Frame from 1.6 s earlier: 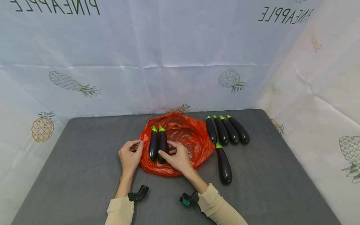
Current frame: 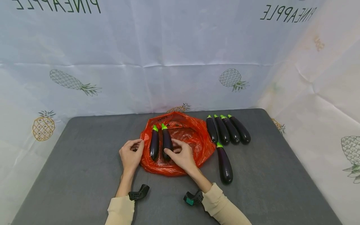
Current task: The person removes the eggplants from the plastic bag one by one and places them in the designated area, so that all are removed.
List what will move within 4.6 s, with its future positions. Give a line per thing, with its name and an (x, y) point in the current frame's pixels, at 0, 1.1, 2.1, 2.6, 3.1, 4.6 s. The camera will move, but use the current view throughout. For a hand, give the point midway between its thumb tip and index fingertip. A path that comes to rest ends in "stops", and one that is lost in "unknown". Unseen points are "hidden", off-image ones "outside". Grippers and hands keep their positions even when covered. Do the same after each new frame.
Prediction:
dark purple eggplant: (167, 143) (171, 141) (176, 142) (184, 145) (197, 148) (241, 159)
right hand: (167, 145) (173, 144) (178, 148) (187, 151) (200, 156) (245, 165)

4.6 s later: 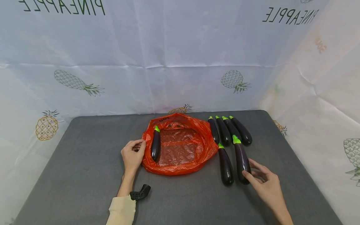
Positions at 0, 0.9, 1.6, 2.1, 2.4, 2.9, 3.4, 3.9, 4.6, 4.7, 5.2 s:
right hand: (246, 166) (245, 170) (245, 169) (245, 168) (245, 168) (243, 169) (244, 168) (244, 167) (240, 155) (238, 154) (221, 145)

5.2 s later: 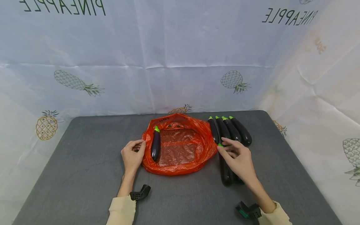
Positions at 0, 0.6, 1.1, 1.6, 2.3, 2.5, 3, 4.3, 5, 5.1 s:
dark purple eggplant: (156, 144) (156, 144) (156, 144) (156, 144) (156, 144) (156, 144) (156, 144) (163, 143) (166, 142) (166, 142)
right hand: (221, 145) (199, 140) (180, 139) (168, 140) (158, 144) (157, 145) (155, 145) (163, 142) (166, 142) (166, 142)

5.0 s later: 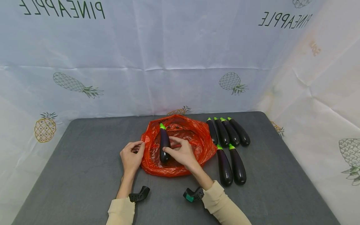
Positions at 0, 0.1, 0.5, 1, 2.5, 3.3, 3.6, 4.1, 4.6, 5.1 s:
dark purple eggplant: (165, 143) (165, 143) (169, 143) (174, 144) (189, 145) (196, 146) (199, 147) (210, 148) (219, 148) (236, 148)
right hand: (165, 143) (165, 143) (169, 144) (174, 145) (190, 148) (198, 149) (201, 150) (214, 152) (223, 153) (241, 152)

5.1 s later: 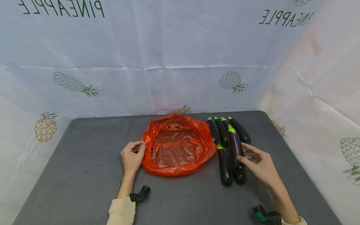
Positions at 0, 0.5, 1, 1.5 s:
dark purple eggplant: (236, 148) (250, 155) (251, 163) (250, 165)
right hand: (241, 151) (255, 157) (256, 164) (256, 165)

